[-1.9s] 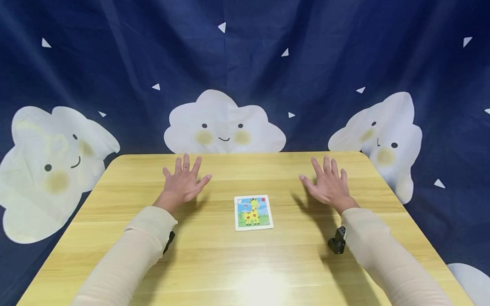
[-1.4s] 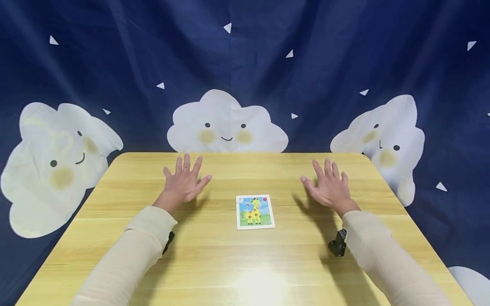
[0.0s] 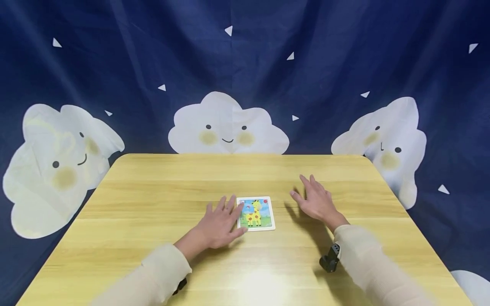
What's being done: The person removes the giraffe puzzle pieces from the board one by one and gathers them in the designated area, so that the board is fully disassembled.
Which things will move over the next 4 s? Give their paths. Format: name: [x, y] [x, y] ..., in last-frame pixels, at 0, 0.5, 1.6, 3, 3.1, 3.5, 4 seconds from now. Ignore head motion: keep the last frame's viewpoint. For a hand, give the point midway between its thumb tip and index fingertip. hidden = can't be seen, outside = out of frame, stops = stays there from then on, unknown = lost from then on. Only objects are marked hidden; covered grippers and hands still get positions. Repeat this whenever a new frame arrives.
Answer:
right hand: [296, 182] [280, 192] [250, 202] [243, 205] stops

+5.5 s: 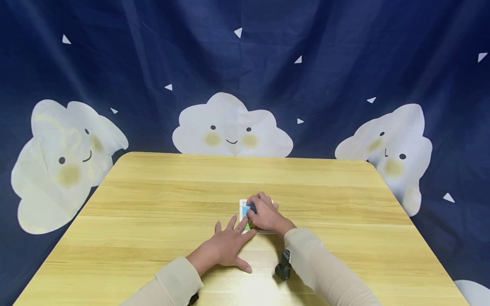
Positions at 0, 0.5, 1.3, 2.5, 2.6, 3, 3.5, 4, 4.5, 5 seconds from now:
blue sky puzzle piece with white cloud: [246, 207] [246, 207] [246, 206] [246, 205] [246, 205] [255, 202] [284, 205] [295, 205] stops
right hand: [246, 209] [246, 207] [246, 207] [243, 207] [244, 207] [254, 202] [283, 205] [294, 204] [293, 202] [284, 198]

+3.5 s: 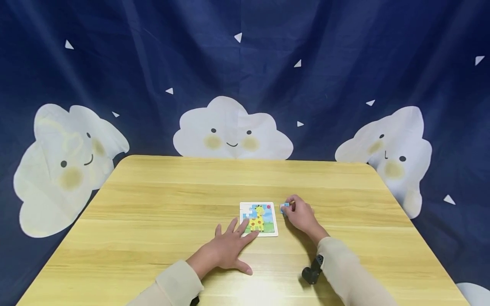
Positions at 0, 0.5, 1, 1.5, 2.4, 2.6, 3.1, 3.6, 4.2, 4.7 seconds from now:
blue sky puzzle piece with white cloud: [285, 207] [295, 208] stops
right hand: [283, 207] [295, 206] [294, 205] [285, 200] [263, 205] [259, 207] [248, 213] [249, 214] [250, 211] [251, 209]

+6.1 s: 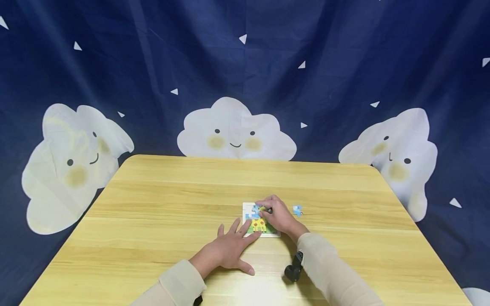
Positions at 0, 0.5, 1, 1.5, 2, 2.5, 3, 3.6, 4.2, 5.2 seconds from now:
giraffe head puzzle piece: [261, 208] [261, 209] [262, 209] [268, 206] [291, 202] [308, 204] [316, 209] stops
right hand: [256, 209] [255, 210] [256, 210] [264, 204] [288, 202] [305, 204] [313, 210] [312, 210] [311, 208] [273, 214]

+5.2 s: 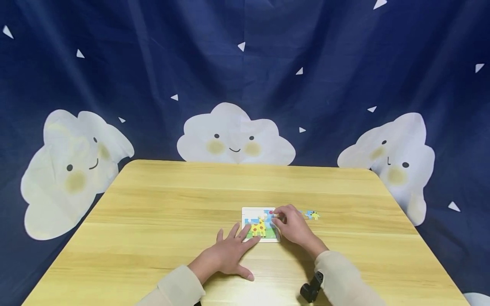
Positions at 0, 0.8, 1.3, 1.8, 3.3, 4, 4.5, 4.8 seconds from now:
blue puzzle piece with red sun: [269, 214] [269, 214] [270, 217] [271, 216] [290, 207] [319, 205] [334, 211] [334, 215]
right hand: [272, 218] [263, 221] [263, 220] [263, 220] [286, 207] [317, 204] [333, 210] [333, 215]

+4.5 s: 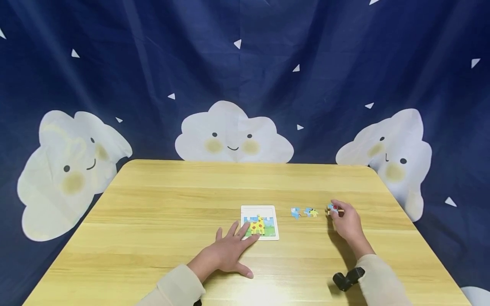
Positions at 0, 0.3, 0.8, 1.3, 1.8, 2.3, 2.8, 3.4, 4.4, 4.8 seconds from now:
right hand: [332, 207] [331, 212] [327, 211] [325, 210] [326, 209] [311, 205] [280, 212] [255, 217] [252, 221] [252, 222]

